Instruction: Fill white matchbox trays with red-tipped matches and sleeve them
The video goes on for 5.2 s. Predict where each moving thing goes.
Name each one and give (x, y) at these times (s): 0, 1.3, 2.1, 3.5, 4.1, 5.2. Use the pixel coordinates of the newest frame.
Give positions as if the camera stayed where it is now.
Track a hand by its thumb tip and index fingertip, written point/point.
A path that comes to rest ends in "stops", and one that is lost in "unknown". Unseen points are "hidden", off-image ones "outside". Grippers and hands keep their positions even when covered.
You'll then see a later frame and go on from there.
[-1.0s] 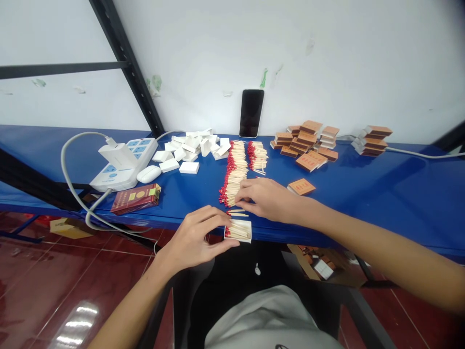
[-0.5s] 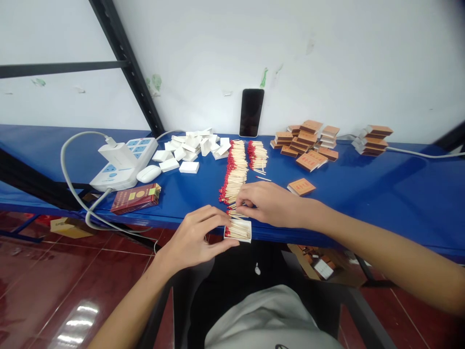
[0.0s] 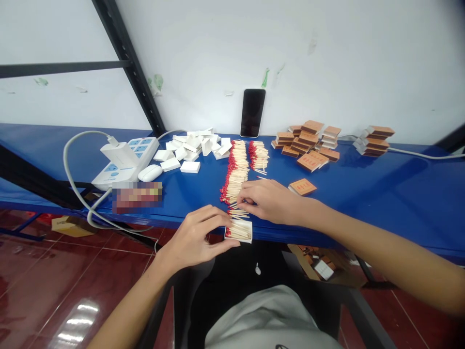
white matchbox tray: (239, 231) (239, 232) (239, 228) (242, 222) (242, 221) (240, 216)
left hand: (237, 242)/(235, 228) (237, 244)/(234, 230) (237, 240)/(228, 220) (241, 233)/(236, 220) (240, 232)/(240, 213) (239, 229)/(237, 214)
right hand: (242, 203)/(244, 209) (239, 211)/(246, 214) (251, 212)/(261, 217) (241, 219)/(241, 217) (261, 208)/(269, 214) (264, 218)/(264, 224)

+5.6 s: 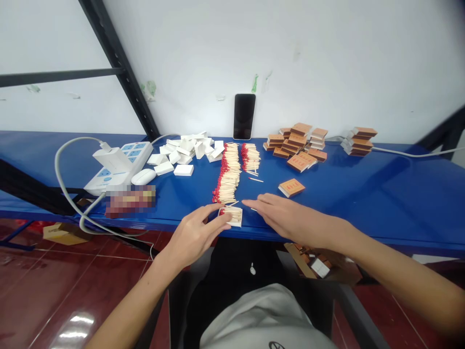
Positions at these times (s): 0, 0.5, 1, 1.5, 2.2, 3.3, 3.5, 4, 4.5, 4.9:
white matchbox tray: (231, 217) (232, 224) (232, 224) (232, 229) (232, 222) (230, 223) (231, 224) (231, 229) (231, 223) (231, 223)
left hand: (225, 225)/(230, 216) (232, 236)/(228, 216) (230, 238)/(228, 223) (230, 243)/(222, 228) (230, 233)/(220, 221) (230, 233)/(223, 217) (230, 236)/(223, 222) (230, 241)/(222, 227) (231, 234)/(221, 221) (232, 235)/(225, 220)
right hand: (263, 215)/(246, 210) (235, 223)/(235, 227) (256, 185)/(256, 184) (235, 201)/(237, 205) (238, 212)/(242, 214) (235, 221)/(237, 227) (234, 206)/(235, 210) (229, 202)/(232, 206) (236, 215)/(242, 220) (246, 207)/(245, 209)

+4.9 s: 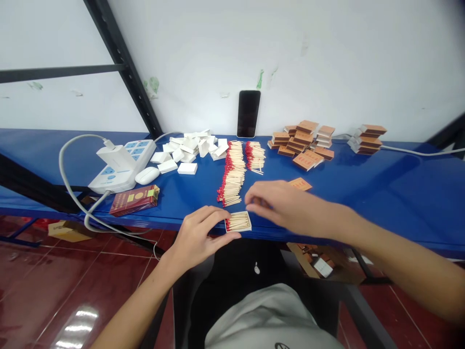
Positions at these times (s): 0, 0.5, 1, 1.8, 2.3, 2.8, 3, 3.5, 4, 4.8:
white matchbox tray: (238, 222) (246, 217) (251, 221) hidden hidden hidden hidden hidden hidden hidden
orange matchbox sleeve: (300, 185) (277, 224) (264, 221) (379, 128) (373, 128) stops
white matchbox tray: (187, 169) (187, 169) (187, 169) (197, 165) (192, 196) (266, 221) (271, 219) (269, 214) (266, 203) (267, 206)
orange matchbox sleeve: (304, 163) (304, 163) (304, 163) (304, 163) (303, 163) (307, 170) (309, 173) (313, 180) stops
left hand: (239, 235)/(231, 219) (250, 233)/(242, 205) (262, 242)/(253, 207) (202, 169)/(200, 164) (195, 186)/(206, 187) (258, 230)/(263, 212) (263, 227)/(268, 207) (264, 222)/(259, 207) (264, 213)/(255, 198) (262, 212)/(257, 199)
right hand: (253, 206)/(253, 208) (279, 231)/(268, 213) (269, 235)/(255, 215) (384, 134)/(381, 132) (327, 171)/(310, 158) (279, 179)/(278, 177) (257, 169)/(262, 175) (268, 183)/(271, 189) (276, 181)/(280, 188) (271, 175)/(277, 180)

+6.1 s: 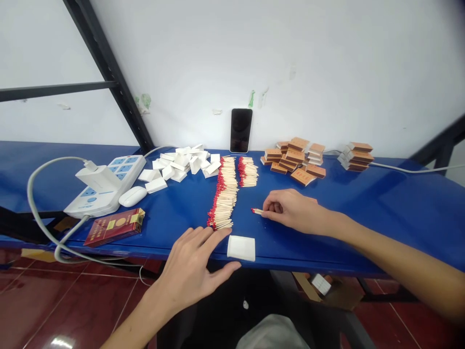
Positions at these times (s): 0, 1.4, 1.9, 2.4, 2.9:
white matchbox tray: (241, 248) (194, 244) (193, 236) stops
small bunch of red-tipped matches: (259, 211) (239, 237) stops
left hand: (232, 259)/(228, 232) (197, 251)/(194, 240) (192, 244)/(195, 219) (202, 248)/(209, 236) (256, 327)/(250, 318)
right hand: (261, 212)/(267, 216) (232, 227)/(232, 232) (233, 227)/(235, 231) (237, 227)/(237, 231) (226, 226)/(227, 231)

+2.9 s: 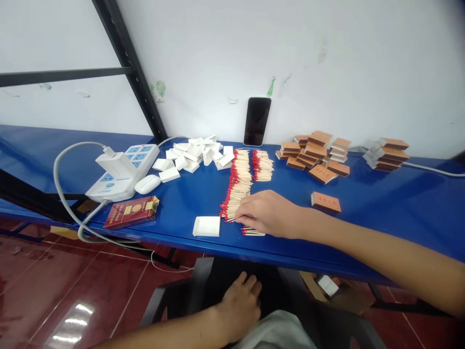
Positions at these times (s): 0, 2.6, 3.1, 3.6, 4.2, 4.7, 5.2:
white matchbox tray: (207, 227) (207, 227) (207, 227) (207, 227) (207, 226) (246, 243) (259, 241)
small bunch of red-tipped matches: (253, 232) (253, 232) (253, 232) (256, 227) (258, 226) (262, 223) (271, 219)
right hand: (240, 218)/(241, 224) (262, 220)/(265, 227) (266, 225)/(262, 222) (259, 230)/(257, 231) (262, 226)/(269, 228) (270, 227)/(274, 230) (281, 226)/(285, 229)

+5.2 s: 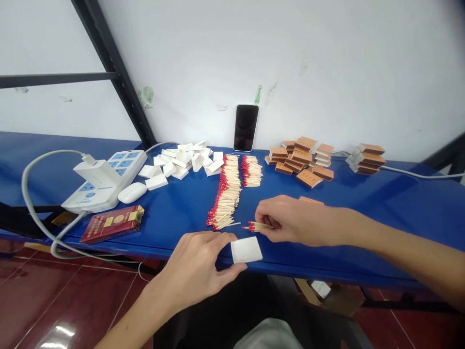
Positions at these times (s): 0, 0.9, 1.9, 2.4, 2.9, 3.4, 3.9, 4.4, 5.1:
small bunch of red-tipped matches: (258, 227) (242, 252) (244, 257) (244, 257) (244, 257) (244, 257) (244, 257) (246, 259) (240, 262)
few red-tipped matches: hidden hidden hidden hidden (224, 227) (243, 232) stops
right hand: (268, 234)/(271, 237) (249, 255)/(255, 262) (247, 223)/(243, 224) (239, 229)/(232, 226) (237, 227)/(236, 230) (247, 231)/(253, 234) (235, 226)/(234, 229) (242, 222)/(243, 226) (252, 226)/(256, 229)

